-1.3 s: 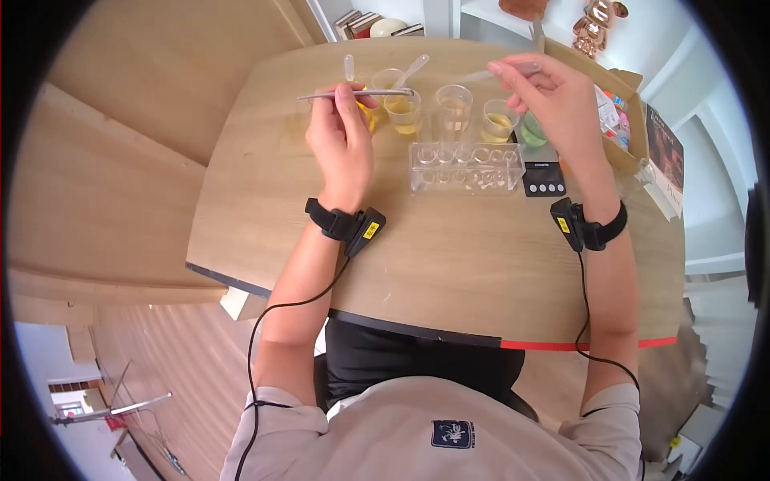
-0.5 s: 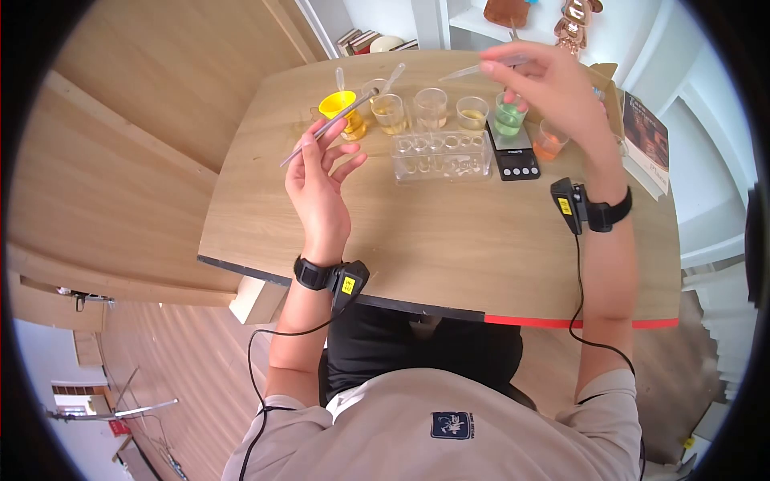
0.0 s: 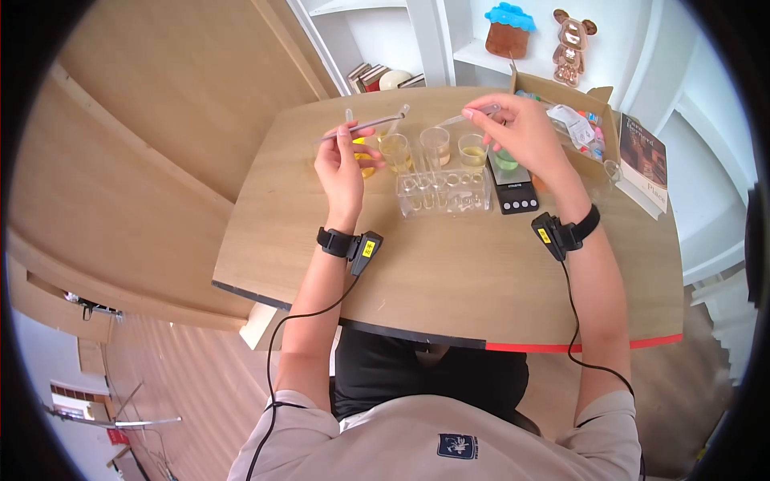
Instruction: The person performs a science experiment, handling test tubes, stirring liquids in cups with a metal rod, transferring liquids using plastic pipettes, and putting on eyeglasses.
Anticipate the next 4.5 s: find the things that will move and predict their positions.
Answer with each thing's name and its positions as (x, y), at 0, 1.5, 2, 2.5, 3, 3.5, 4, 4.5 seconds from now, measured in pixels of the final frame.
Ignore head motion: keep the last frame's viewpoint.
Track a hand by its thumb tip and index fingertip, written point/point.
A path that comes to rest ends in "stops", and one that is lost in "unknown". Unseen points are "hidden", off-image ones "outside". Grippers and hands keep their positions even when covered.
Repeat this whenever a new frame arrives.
metal stirring rod: (365, 125) (355, 143) (362, 142) (372, 142) (376, 138) stops
left hand: (344, 128)/(359, 125) (345, 141)/(358, 139) (352, 140)/(366, 138) (359, 140)/(373, 138) (361, 139)/(375, 136) (367, 137)/(380, 136) stops

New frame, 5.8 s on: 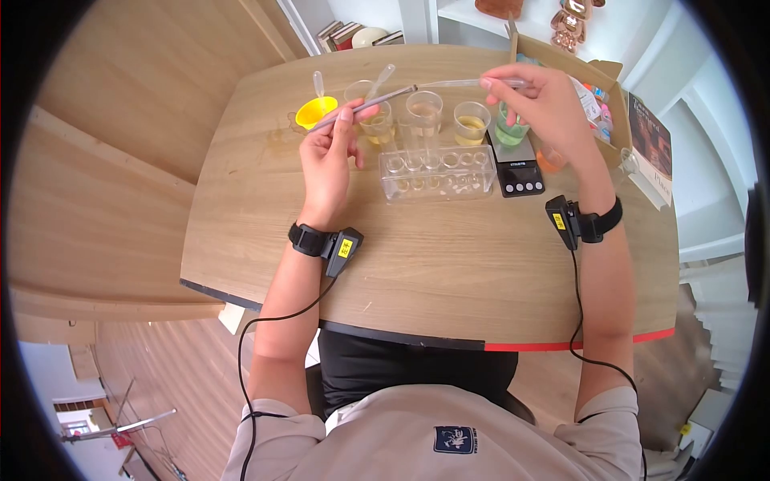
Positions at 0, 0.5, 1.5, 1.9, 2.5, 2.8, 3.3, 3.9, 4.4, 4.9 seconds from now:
metal stirring rod: (362, 107) (353, 106) (309, 166) (310, 170) (313, 140) (321, 134) (313, 139) (296, 136) (307, 133) (312, 137)
clear plastic pipette: (475, 83) (485, 82) hidden hidden hidden hidden hidden (496, 113) stops
clear rack with test tubes: (437, 172) (437, 172) (437, 172) (437, 172) (435, 174) (433, 172) (419, 163) (451, 63) (438, 39) (424, 70)
left hand: (346, 110)/(362, 103) (338, 109)/(353, 102) (291, 194)/(304, 162) (292, 197)/(303, 167) (289, 145)/(311, 129) (302, 139)/(323, 126) (292, 143)/(314, 130) (272, 146)/(294, 128) (295, 142)/(310, 126) (309, 143)/(317, 127)
right hand: (489, 86)/(485, 85) (495, 90)/(493, 84) (508, 118)/(513, 94) (489, 180)/(490, 145) (478, 187)/(478, 155) (479, 179)/(476, 151) (470, 167)/(465, 139) (530, 71)/(524, 49) (468, 40)/(479, 34) (449, 67)/(458, 56)

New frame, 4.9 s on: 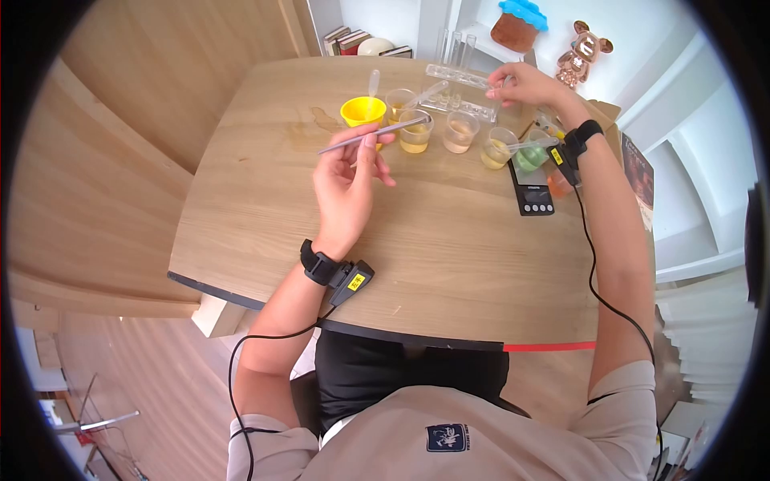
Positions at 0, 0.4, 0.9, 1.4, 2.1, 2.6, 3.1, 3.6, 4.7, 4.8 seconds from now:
metal stirring rod: (374, 133) (378, 136) (404, 116) (415, 140) (409, 135) (417, 135) (537, 117) (555, 123) (550, 114) (549, 118)
clear plastic pipette: (531, 144) (531, 144) (529, 140) (526, 142) (532, 137) (533, 135) (544, 132) (539, 102) (417, 121) (404, 127)
left hand: (372, 140)/(379, 125) (371, 139)/(381, 128) (402, 113)/(406, 112) (416, 136)/(418, 141) (411, 134)/(416, 132) (410, 136)/(419, 130) (542, 127)/(552, 110) (545, 131)/(550, 114) (422, 111)/(409, 94) (405, 116)/(395, 103)
right hand: (486, 93)/(491, 84) (540, 114)/(546, 93) (550, 140)/(552, 130) (536, 142)/(540, 137) (547, 134)/(548, 134) (545, 139)/(543, 128) (561, 141)/(569, 131) (570, 138)/(574, 111) (571, 97)/(566, 93) (566, 100)/(563, 100)

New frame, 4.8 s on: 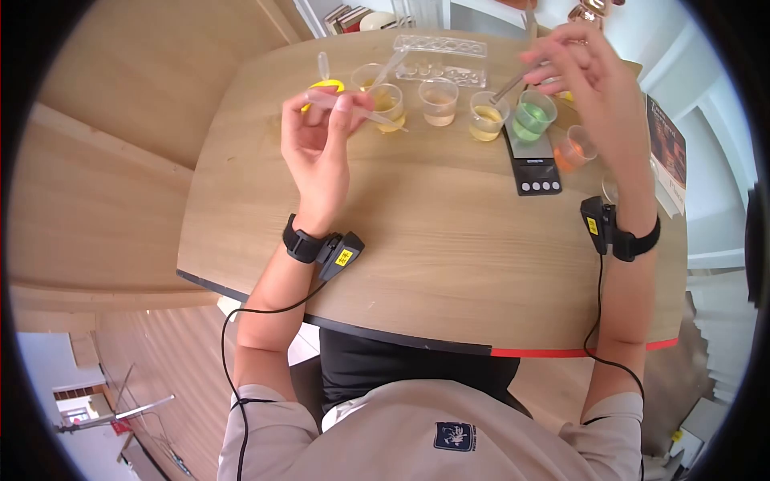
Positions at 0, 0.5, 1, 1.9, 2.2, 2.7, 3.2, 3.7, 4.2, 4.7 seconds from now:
metal stirring rod: (529, 72) (525, 78) (523, 83) (533, 86) (547, 81) (528, 88) (526, 83) (516, 97) (532, 68) (412, 163)
clear plastic pipette: (351, 109) (342, 109) (350, 114) (352, 115) (350, 117) (358, 119) (341, 106) (337, 105) (333, 103) (324, 105)
left hand: (340, 99)/(332, 85) (330, 101)/(332, 88) (338, 101)/(345, 84) (345, 106)/(344, 90) (345, 106)/(344, 95) (349, 109)/(348, 104) (329, 104)/(327, 101) unknown
right hand: (548, 45)/(546, 46) (533, 69)/(527, 65) (531, 76)/(531, 74) (539, 80)/(537, 79) (540, 86)/(540, 77) (535, 89)/(534, 84) (536, 84)/(533, 76) (529, 94)/(527, 87) (544, 75)/(536, 62) (429, 174)/(412, 161)

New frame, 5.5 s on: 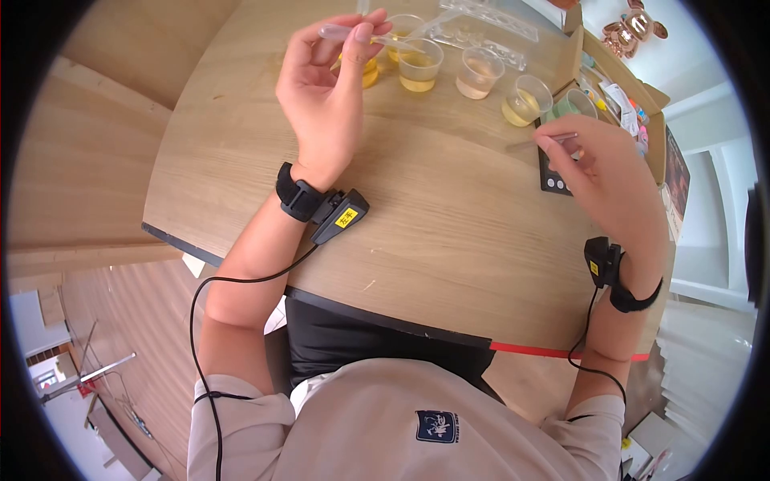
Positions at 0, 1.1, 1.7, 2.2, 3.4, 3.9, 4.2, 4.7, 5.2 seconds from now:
metal stirring rod: (541, 142) (539, 126) (528, 136) (534, 138) (499, 122) (434, 139) (446, 135) (519, 132) (555, 96)
clear plastic pipette: (371, 38) (369, 37) (370, 36) (377, 37) (364, 35) (351, 30) (354, 33) (360, 35) (347, 33)
left hand: (362, 31)/(358, 17) (357, 29)/(352, 19) (354, 30)/(354, 23) (356, 32)/(355, 24) (349, 28)/(349, 19) (340, 30)/(327, 16) (341, 32)/(334, 18) (347, 29)/(341, 24) (333, 26)/(332, 18)
right hand: (548, 144)/(545, 139) (551, 125)/(554, 125) (541, 138)/(541, 142) (541, 145)/(540, 147) (510, 131)/(494, 111) (448, 152)/(434, 136) (453, 145)/(445, 128) (522, 138)/(522, 128) (554, 108)/(539, 87)

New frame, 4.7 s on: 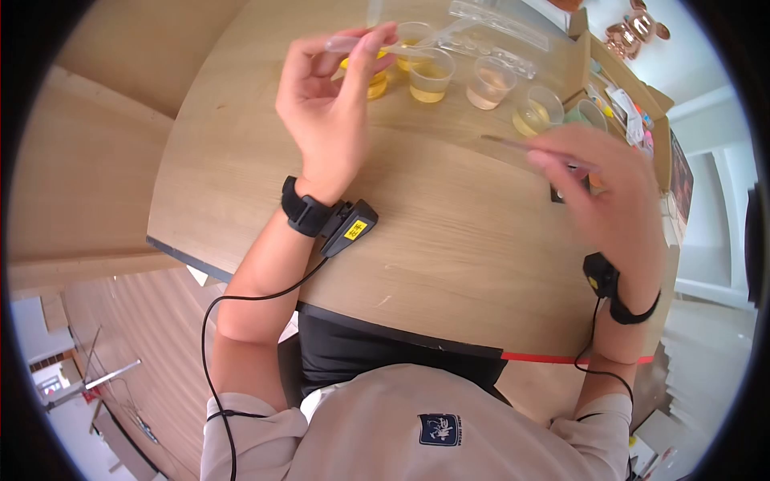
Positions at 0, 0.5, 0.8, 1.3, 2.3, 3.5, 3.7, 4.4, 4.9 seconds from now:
metal stirring rod: (540, 152) (577, 118) (518, 165) (402, 131) (396, 148) (443, 168) (461, 147) (459, 147) (471, 169)
clear plastic pipette: (381, 48) (368, 46) (370, 33) (321, 42) (239, 69) (241, 67) (249, 67) (261, 70) (257, 68)
left hand: (368, 42)/(361, 35) (353, 37)/(351, 29) (353, 23)/outside (216, 56)/(223, 39) (205, 61)/(204, 46) (217, 61)/(225, 43) (231, 59)/(229, 43) (234, 63)/(242, 49) (232, 60)/(238, 50)
right hand: (543, 158)/(543, 147) (576, 129)/(561, 107) (522, 174)/(516, 154) (398, 136)/(399, 116) (397, 153)/(399, 141) (456, 179)/(445, 167) (469, 161)/(462, 148) (469, 155)/(465, 141) (472, 179)/(471, 165)

